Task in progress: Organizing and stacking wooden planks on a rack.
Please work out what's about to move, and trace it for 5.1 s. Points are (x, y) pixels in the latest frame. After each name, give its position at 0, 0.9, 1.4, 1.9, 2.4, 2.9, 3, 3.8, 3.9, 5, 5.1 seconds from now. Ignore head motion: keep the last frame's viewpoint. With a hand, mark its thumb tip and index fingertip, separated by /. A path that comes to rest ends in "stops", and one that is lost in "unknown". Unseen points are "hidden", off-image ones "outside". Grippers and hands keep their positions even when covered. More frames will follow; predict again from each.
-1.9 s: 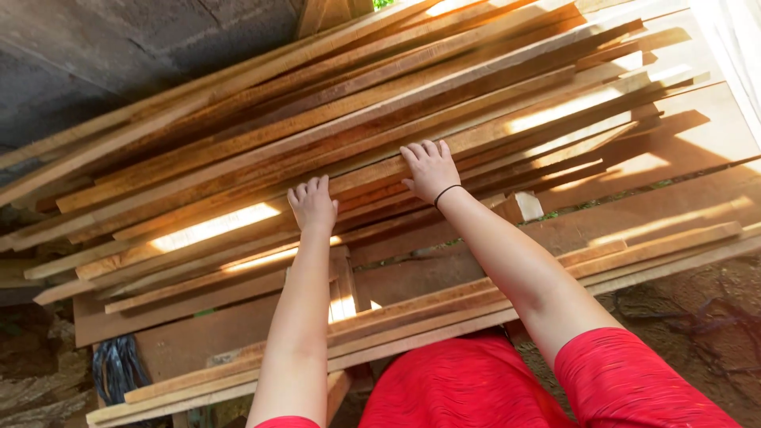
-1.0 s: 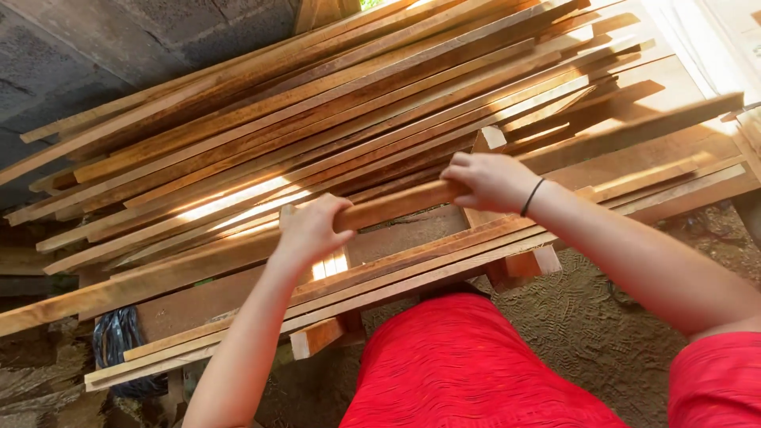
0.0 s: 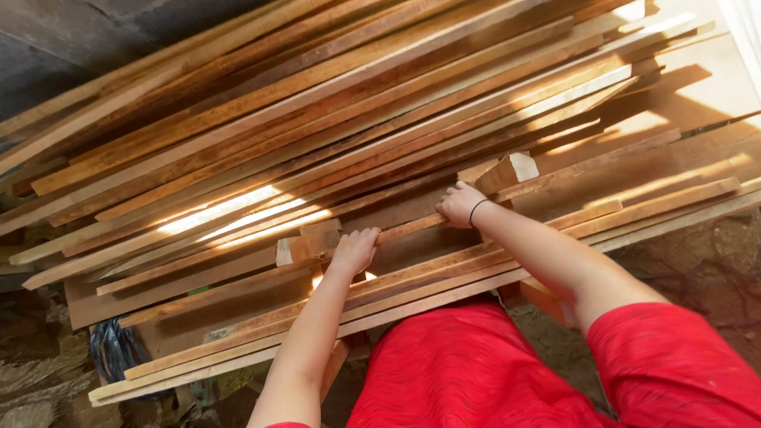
long brown wooden plank: (408, 227) (404, 269) (400, 297) (400, 297) (396, 329) (402, 327) (404, 328) (372, 323) (370, 313) (362, 267) (363, 265)
long pale wooden plank: (428, 302) (428, 302) (428, 302) (428, 302) (428, 302) (428, 302) (428, 302) (428, 302) (393, 319) (390, 274) (391, 275)
thin yellowish wooden plank: (422, 292) (422, 292) (422, 292) (422, 292) (422, 292) (422, 292) (422, 292) (422, 292) (389, 309) (383, 270) (383, 270)
long tan wooden plank: (430, 278) (430, 278) (430, 278) (430, 278) (430, 278) (430, 278) (430, 278) (430, 278) (386, 300) (377, 262) (378, 261)
left hand: (375, 248)/(375, 237) (382, 258)/(378, 242) (383, 255)/(379, 259) (383, 268)/(374, 262) (385, 287)/(376, 277) (391, 319)/(374, 270) (390, 317)/(375, 267) (360, 334)/(370, 319) (362, 329)/(370, 308) (365, 273)/(378, 260) (366, 273)/(379, 263)
right hand: (446, 227)/(446, 212) (419, 249)/(429, 233) (410, 252)/(431, 247) (414, 257)/(428, 248) (416, 281)/(425, 264) (445, 306)/(426, 256) (443, 303)/(425, 254) (449, 299)/(425, 258) (448, 300)/(424, 259) (449, 263)/(428, 214) (449, 264)/(426, 213)

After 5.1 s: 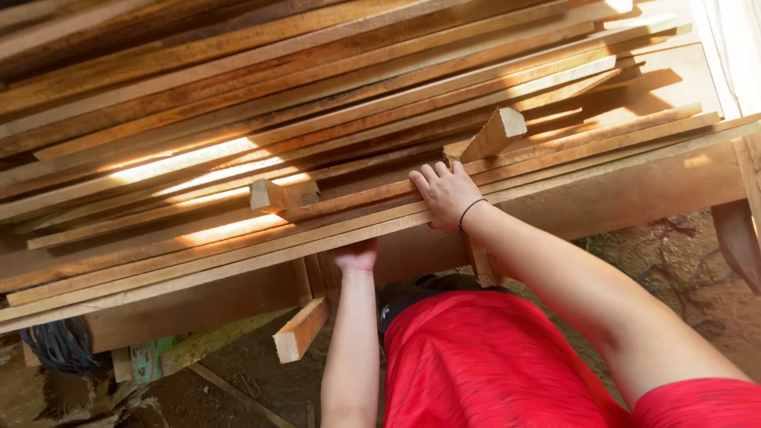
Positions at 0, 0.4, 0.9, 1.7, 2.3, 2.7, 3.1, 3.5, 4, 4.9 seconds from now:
long brown wooden plank: (363, 197) (355, 200) (377, 190) (388, 196) stops
long pale wooden plank: (380, 228) (367, 229) (390, 218) (415, 226) (430, 260) (426, 254) (413, 264) (408, 273) (413, 273) (414, 267)
thin yellowish wooden plank: (376, 219) (359, 217) (382, 208) (434, 256) stops
long tan wooden plank: (371, 208) (360, 210) (382, 200) (394, 206) stops
left hand: (348, 238)/(361, 229) (347, 237)/(360, 230) (359, 254)/(363, 249) (371, 240)/(365, 228) (394, 269)/(390, 255) (385, 267)/(381, 254) (380, 265)/(372, 263) (371, 269)/(364, 277) (376, 285)/(368, 268) (388, 282)/(375, 267)
right hand: (437, 223)/(417, 170) (429, 225)/(408, 170) (434, 205)/(408, 166) (420, 223)/(422, 213) (449, 250)/(449, 235) (432, 262)/(432, 237) (418, 266)/(422, 250) (417, 263)/(423, 258) (424, 277)/(432, 257) (424, 283)/(423, 254)

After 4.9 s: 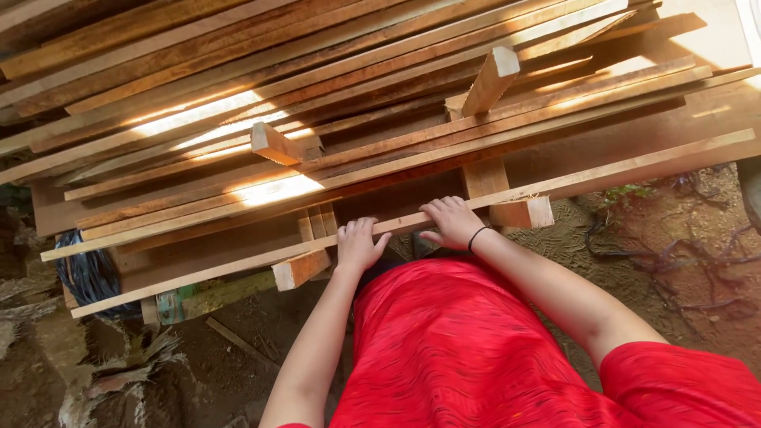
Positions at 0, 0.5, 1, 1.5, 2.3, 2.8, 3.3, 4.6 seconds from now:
reddish-orange wooden plank: (398, 178) (398, 178) (395, 198) (398, 198) (402, 208) (400, 206) (400, 197) (403, 207)
left hand: (386, 236)/(375, 222) (364, 216)/(356, 192) (362, 215)/(353, 205) (359, 211)/(347, 203) (369, 216)/(358, 215) (366, 215)/(355, 205) (374, 208)/(359, 204) (346, 187)/(340, 172)
right hand: (421, 236)/(422, 208) (418, 196)/(424, 169) (421, 193)/(427, 178) (426, 196)/(434, 179) (416, 206)/(430, 198) (419, 199)/(429, 187) (415, 199)/(430, 185) (418, 166)/(420, 149)

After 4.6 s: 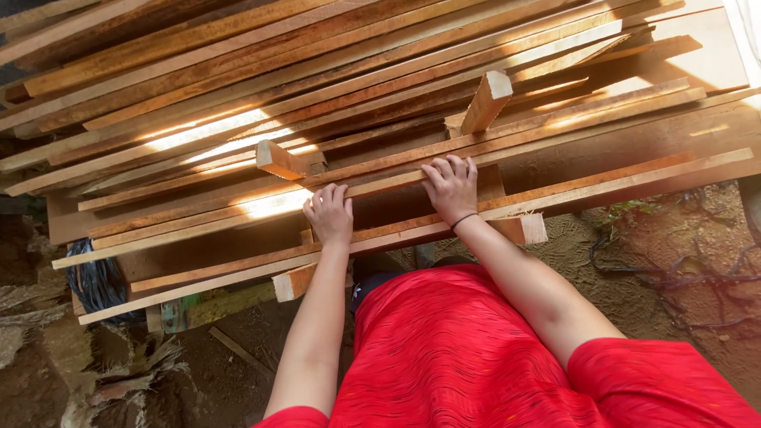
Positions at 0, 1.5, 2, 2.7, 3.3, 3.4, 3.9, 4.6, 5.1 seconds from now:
thin yellowish wooden plank: (398, 180) (406, 200) (404, 211) (409, 212) (408, 212) (409, 211) (404, 217) stops
short wooden plank: hidden (389, 182) (389, 182) (389, 182) (389, 182) (389, 182) (389, 182) (394, 197) (394, 200)
left hand: (351, 201)/(345, 187) (363, 217)/(361, 207) (367, 220)/(361, 219) (383, 244)/(358, 215) (367, 248)/(353, 219) (378, 242)/(356, 217) (368, 218)/(357, 198) (362, 207)/(355, 203) (358, 214)/(348, 207)
right hand: (422, 182)/(423, 165) (429, 202)/(434, 189) (422, 206)/(435, 199) (419, 240)/(432, 199) (429, 234)/(432, 199) (419, 234)/(430, 198) (413, 211)/(421, 180) (424, 191)/(430, 182) (431, 196)/(437, 181)

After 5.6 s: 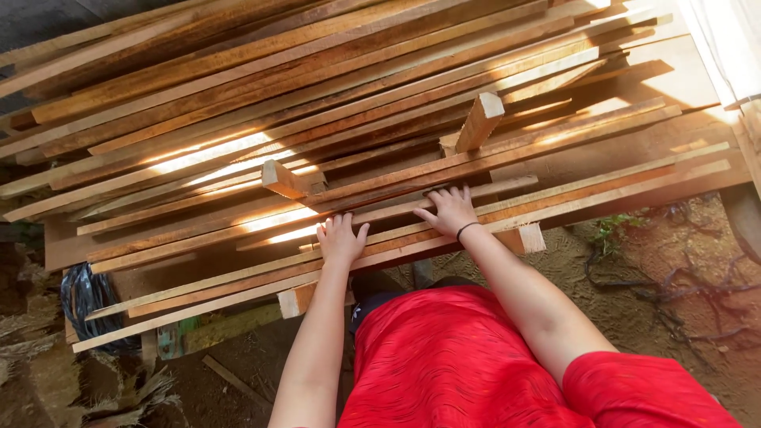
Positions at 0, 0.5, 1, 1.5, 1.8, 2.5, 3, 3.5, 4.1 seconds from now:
long tan wooden plank: (388, 190) (388, 190) (388, 190) (388, 192) (384, 196) (383, 203) (398, 240) (398, 246) (405, 249)
left hand: (366, 225)/(351, 217) (369, 237)/(351, 227) (353, 220)/(347, 202) (359, 223)/(352, 204) (358, 223)/(351, 202) (356, 219)/(351, 208) (370, 258)/(364, 245) (369, 271)/(363, 256) (367, 270)/(366, 258)
right hand: (418, 211)/(428, 197) (412, 238)/(425, 207) (412, 211)/(417, 191) (421, 201)/(421, 177) (421, 197)/(422, 180) (423, 200)/(421, 185) (448, 236)/(448, 218) (443, 250)/(444, 229) (445, 251)/(442, 236)

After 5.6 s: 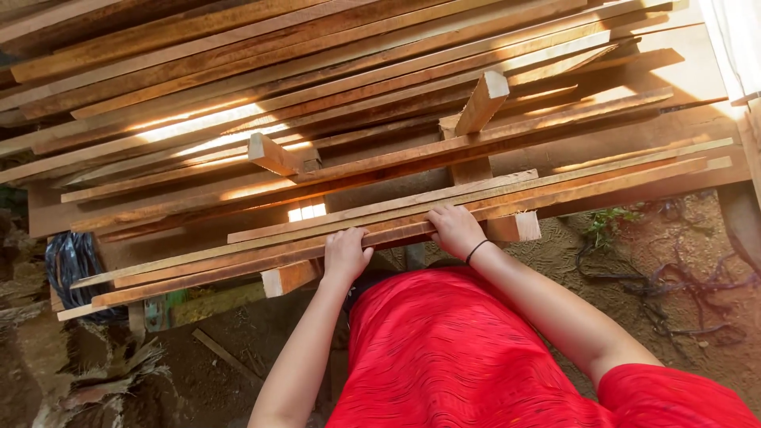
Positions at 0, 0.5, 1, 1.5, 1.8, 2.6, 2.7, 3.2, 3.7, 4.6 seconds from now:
golden-orange wooden plank: (380, 175) (380, 175) (380, 175) (380, 175) (380, 175) (380, 175) (385, 175) (387, 190) (387, 200) (390, 219)
left hand: (370, 250)/(365, 235) (363, 255)/(361, 233) (370, 249)/(366, 236) (376, 223)/(360, 207) (354, 205)/(343, 215) (354, 204)/(345, 188) (354, 209)/(345, 192) (362, 192)/(350, 199) (349, 198)/(345, 205) (355, 227)/(351, 215)
right hand: (436, 233)/(431, 220) (433, 241)/(428, 218) (433, 235)/(427, 222) (414, 214)/(424, 193) (414, 191)/(431, 192) (405, 192)/(420, 168) (405, 197)/(421, 172) (406, 178)/(421, 173) (412, 186)/(424, 189) (418, 213)/(421, 202)

